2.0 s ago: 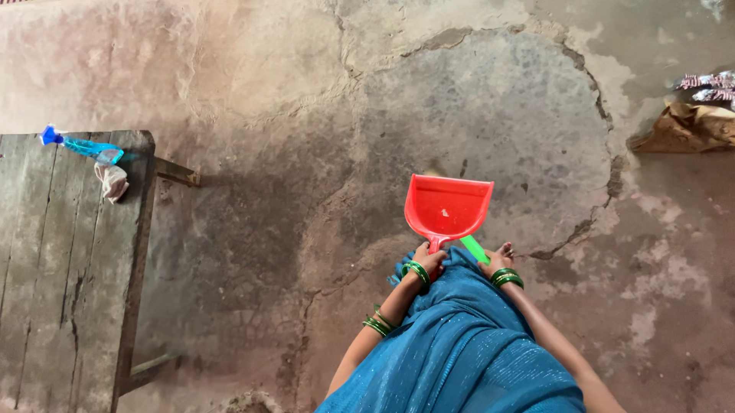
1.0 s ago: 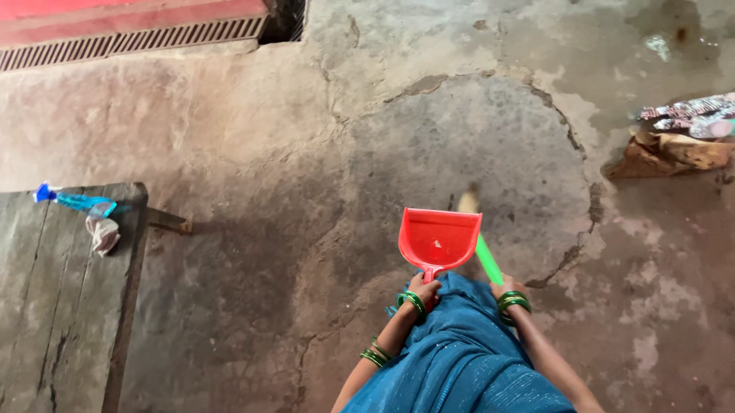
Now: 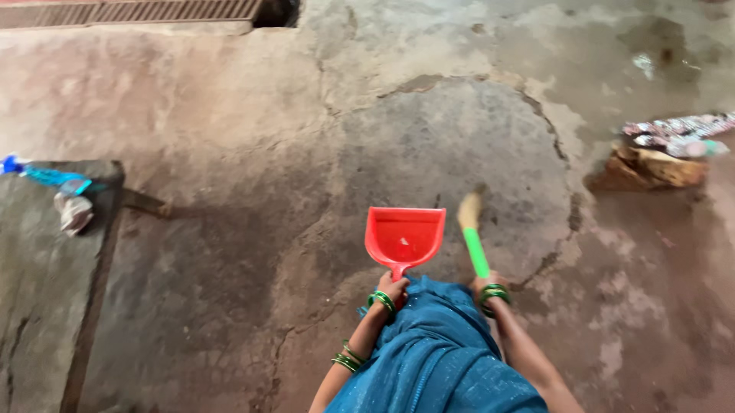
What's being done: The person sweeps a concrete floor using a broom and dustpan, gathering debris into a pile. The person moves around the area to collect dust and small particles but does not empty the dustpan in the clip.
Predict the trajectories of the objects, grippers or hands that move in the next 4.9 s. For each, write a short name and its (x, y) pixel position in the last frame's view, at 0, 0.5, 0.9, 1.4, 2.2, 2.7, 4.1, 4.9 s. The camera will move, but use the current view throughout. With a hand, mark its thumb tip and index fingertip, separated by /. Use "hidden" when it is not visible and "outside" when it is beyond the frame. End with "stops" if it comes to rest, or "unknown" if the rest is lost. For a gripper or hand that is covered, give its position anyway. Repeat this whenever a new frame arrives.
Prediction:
red plastic dustpan: (404, 237) (414, 238) (409, 245) (436, 240) (469, 218) (493, 212) (502, 212) (473, 232)
grass broom with green handle: (472, 237) (434, 243) (501, 240) (454, 274) (551, 220) (512, 242) (513, 220) (539, 205)
left hand: (410, 277)/(403, 273) (417, 280)/(412, 272) (414, 286)/(408, 278) (436, 282)/(430, 277) (478, 260)/(470, 256) (501, 253)/(492, 250) (511, 252)/(502, 248) (488, 270)/(480, 268)
right hand: (479, 273)/(483, 276) (453, 274)/(461, 267) (496, 273)/(507, 274) (460, 289)/(465, 281) (553, 249)/(563, 251) (521, 249)/(522, 240) (539, 243)/(541, 233) (543, 244)/(553, 242)

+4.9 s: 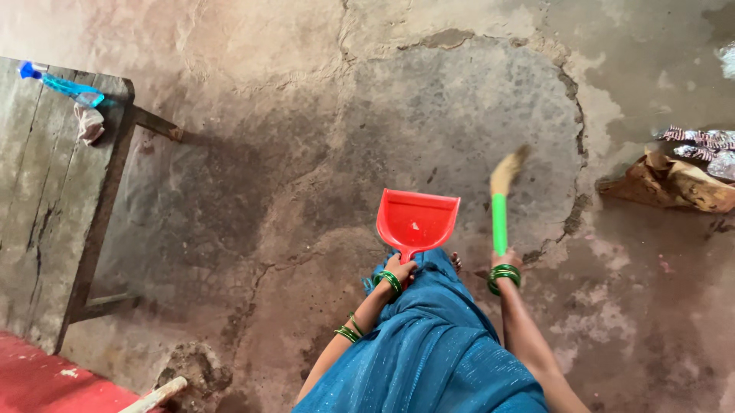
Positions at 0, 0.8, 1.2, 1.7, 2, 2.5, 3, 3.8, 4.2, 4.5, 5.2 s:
red plastic dustpan: (416, 221) (385, 235) (383, 256) (380, 258) (380, 267) (380, 271) (389, 290) (389, 325) (391, 330) (370, 331) (339, 330)
grass broom with green handle: (500, 206) (443, 224) (440, 268) (395, 263) (452, 266) (400, 272) (431, 285) (412, 328) (464, 327) (451, 343) (375, 321)
left hand: (418, 262)/(414, 257) (383, 275)/(380, 268) (377, 296)/(375, 287) (375, 297)/(373, 288) (376, 305)/(375, 296) (375, 309)/(374, 300) (386, 330)/(383, 321) (391, 373)/(385, 360) (389, 376)/(386, 365) (366, 376)/(361, 367) (332, 373)/(331, 362)
right hand: (491, 246)/(503, 247) (446, 270)/(459, 269) (433, 304)/(442, 305) (404, 300)/(410, 295) (438, 310)/(451, 311) (398, 313)/(408, 307) (432, 333)/(443, 329) (420, 365)/(431, 358) (451, 377)/(464, 376) (438, 380)/(447, 382) (371, 375)/(385, 367)

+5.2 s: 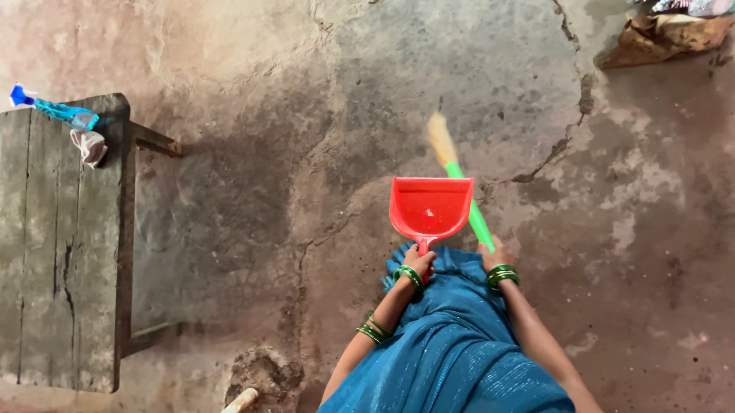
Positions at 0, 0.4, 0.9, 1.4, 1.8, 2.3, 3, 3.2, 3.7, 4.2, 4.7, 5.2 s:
red plastic dustpan: (430, 209) (426, 214) (427, 206) (430, 206) (412, 208) (420, 214) (416, 213) (426, 210) (436, 208) (414, 214) (442, 219) (439, 212)
grass broom with green handle: (463, 187) (507, 218) (448, 191) (511, 212) (439, 202) (480, 211) (440, 210) (448, 193) (497, 222) (437, 210) (492, 212) (456, 219)
left hand: (438, 251)/(431, 245) (433, 255)/(427, 249) (437, 248)/(430, 242) (435, 250)/(429, 243) (417, 253)/(410, 248) (426, 255)/(420, 249) (422, 256)/(415, 250) (430, 252)/(423, 249) (436, 251)/(430, 244) (419, 256)/(413, 251) (440, 260)/(435, 255) (437, 256)/(432, 251)
right hand: (478, 238)/(487, 230) (504, 257)/(513, 263) (470, 230)/(477, 225) (505, 251)/(514, 251) (450, 237)/(458, 232) (482, 256)/(493, 256) (453, 237)/(461, 234) (468, 239)/(474, 235) (495, 256)/(500, 262) (448, 235)/(456, 228) (490, 254)/(501, 253) (459, 256)/(468, 246)

